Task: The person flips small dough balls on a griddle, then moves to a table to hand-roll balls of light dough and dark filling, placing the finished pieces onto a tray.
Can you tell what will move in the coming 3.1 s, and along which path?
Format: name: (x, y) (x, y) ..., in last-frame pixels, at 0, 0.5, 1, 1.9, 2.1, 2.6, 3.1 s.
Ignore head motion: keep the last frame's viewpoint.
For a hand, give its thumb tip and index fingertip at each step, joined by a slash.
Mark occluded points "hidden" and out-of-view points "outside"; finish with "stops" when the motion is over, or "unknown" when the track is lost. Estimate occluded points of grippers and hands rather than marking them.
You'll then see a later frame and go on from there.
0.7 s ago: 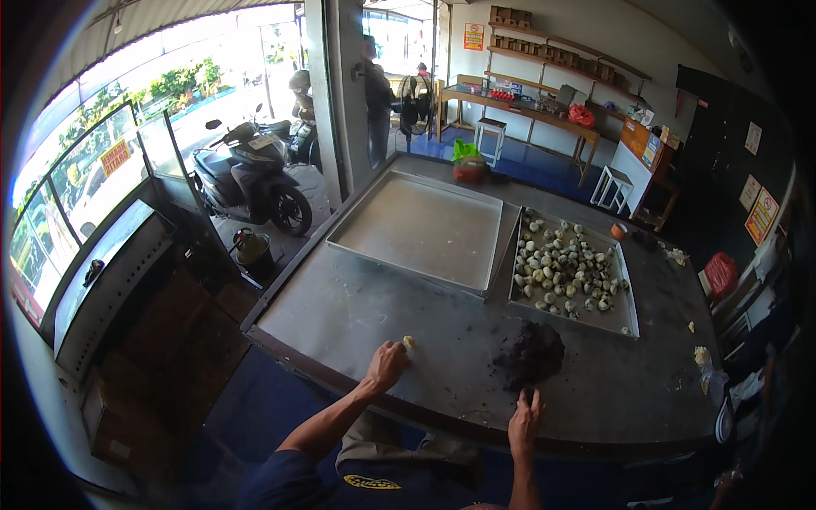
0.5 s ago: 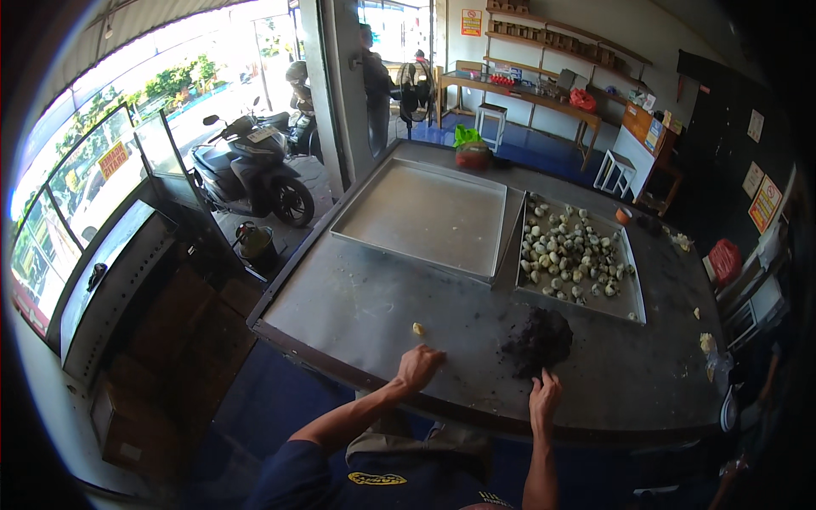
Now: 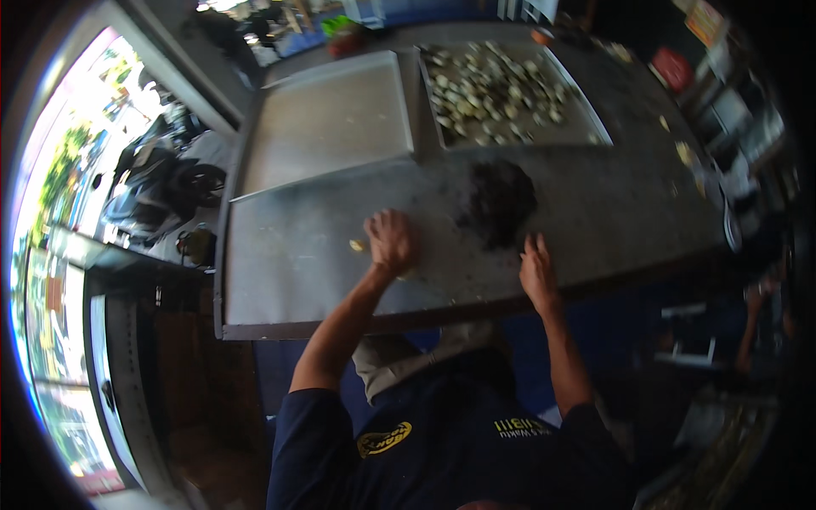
small piece of light dough: (403, 274) (407, 270) (416, 264) (430, 262) (425, 262) hidden hidden
left hand: (413, 230)/(403, 219) (400, 266)/(392, 253) (408, 260)/(413, 258) (436, 268)/(431, 259) (434, 266)/(430, 257) (443, 260)/(437, 263) (426, 265)/(421, 256)
right hand: (526, 256)/(530, 235) (480, 279)/(470, 274) (463, 274)/(451, 256) (435, 271)/(430, 263) (431, 273)/(424, 260) (463, 251)/(459, 235) (504, 253)/(505, 233)

